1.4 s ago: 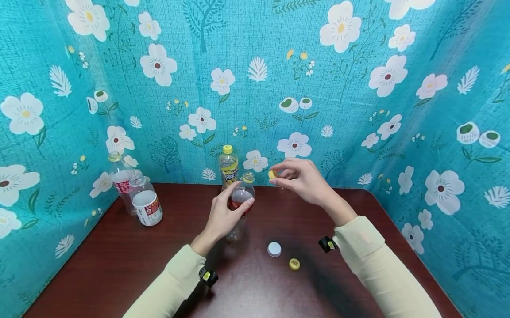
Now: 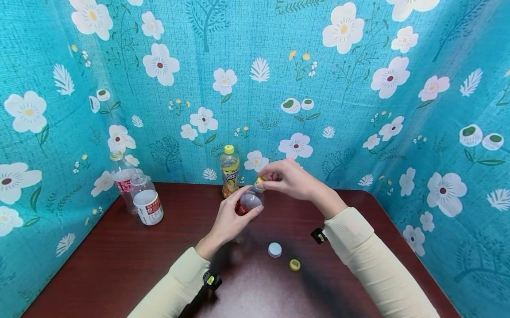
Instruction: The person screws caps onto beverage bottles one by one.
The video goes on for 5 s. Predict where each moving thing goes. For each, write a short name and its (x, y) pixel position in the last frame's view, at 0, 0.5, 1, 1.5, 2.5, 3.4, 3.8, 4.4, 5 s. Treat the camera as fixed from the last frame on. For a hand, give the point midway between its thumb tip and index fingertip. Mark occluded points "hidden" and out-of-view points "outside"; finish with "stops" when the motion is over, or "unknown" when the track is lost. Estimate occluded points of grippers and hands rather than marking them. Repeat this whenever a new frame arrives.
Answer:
right hand: (261, 184) (265, 185) (264, 186) (268, 187) (264, 185) (265, 188) (269, 192) (272, 192) (267, 192)

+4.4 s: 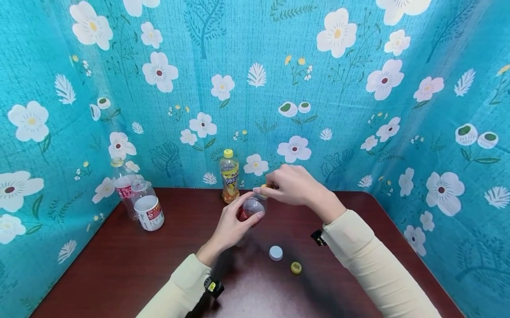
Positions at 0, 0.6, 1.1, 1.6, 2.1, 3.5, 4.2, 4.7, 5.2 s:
right hand: (270, 194) (265, 194) (262, 193) (261, 193) (266, 195) (260, 196) (262, 190) (258, 195) (255, 194)

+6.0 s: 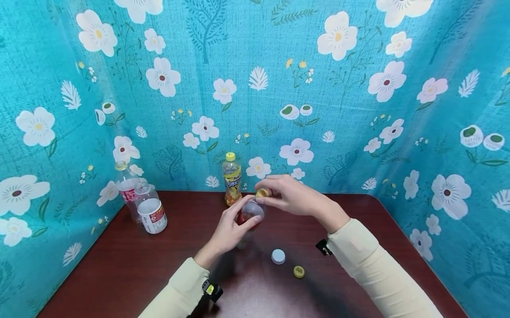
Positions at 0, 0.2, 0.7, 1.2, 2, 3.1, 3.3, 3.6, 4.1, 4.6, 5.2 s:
clear bottle with red label: (249, 216) (249, 216) (249, 216) (248, 216) (250, 219) (246, 216) (248, 215) (248, 215) (241, 211) (222, 193) (214, 184)
orange-yellow bottle cap: (262, 193) (262, 193) (261, 192) (259, 191) (262, 196) (255, 190) (258, 190) (257, 189) (246, 185) (218, 166) (208, 158)
left hand: (262, 207) (261, 207) (262, 207) (258, 206) (263, 209) (258, 203) (260, 203) (258, 202) (249, 198) (225, 178) (216, 168)
right hand: (260, 198) (259, 200) (260, 199) (257, 197) (261, 203) (257, 188) (262, 188) (267, 193) (280, 217) (296, 248) (299, 270)

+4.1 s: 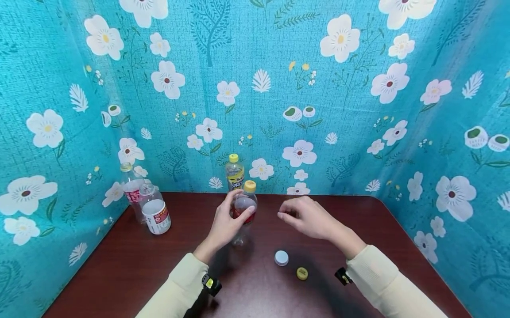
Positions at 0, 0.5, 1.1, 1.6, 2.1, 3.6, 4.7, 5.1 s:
clear bottle with red label: (244, 212) (225, 194) (218, 185) (214, 182) stops
orange-yellow bottle cap: (249, 186) (221, 167) (212, 159) (210, 157) stops
yellow bottle cap with dark print: (302, 273) (302, 273) (302, 273) (304, 266) (304, 265) (301, 259) stops
left hand: (252, 199) (229, 179) (220, 169) (216, 166) (213, 164) (177, 164) (133, 173) (127, 176)
right hand: (283, 218) (299, 249) (302, 272) (301, 271) (302, 269) (300, 264) stops

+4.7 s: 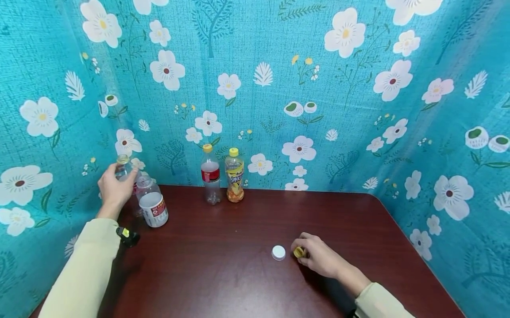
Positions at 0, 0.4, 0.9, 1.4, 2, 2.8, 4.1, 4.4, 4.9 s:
clear bottle with pink label: (130, 185) (127, 190) (126, 198) (125, 202) (135, 215) (168, 215) (233, 212) (241, 213) (248, 212)
yellow bottle cap with dark print: (299, 253) (297, 252) (298, 248) (297, 245) (297, 244) (296, 231) (290, 193) (282, 184) (268, 186)
left hand: (130, 166) (125, 169) (122, 175) (121, 177) (134, 192) (175, 191) (249, 189) (259, 190) (268, 196)
right hand: (299, 257) (298, 256) (298, 251) (299, 249) (298, 248) (296, 233) (291, 196) (283, 186) (271, 188)

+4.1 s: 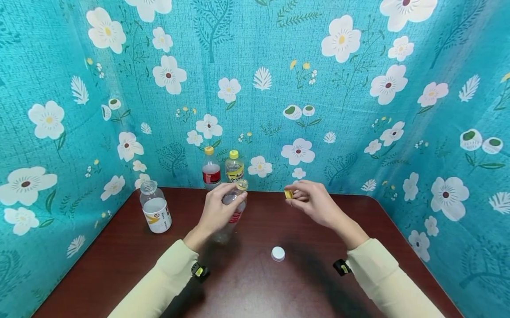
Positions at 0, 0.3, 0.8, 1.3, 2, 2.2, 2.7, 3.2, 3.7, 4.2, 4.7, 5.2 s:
clear bottle with pink label: (233, 212) (241, 214) (248, 212) (249, 211) (250, 212) stops
yellow bottle cap with dark print: (288, 194) (281, 185) (267, 187) (263, 189) (265, 189) (265, 190) (264, 190) (265, 193) stops
left hand: (248, 190) (258, 191) (267, 197) stops
right hand: (289, 197) (282, 187) (270, 189) (265, 193) (267, 192) (269, 195) (266, 189) (273, 193) (267, 190) (273, 194) (267, 193) (275, 194)

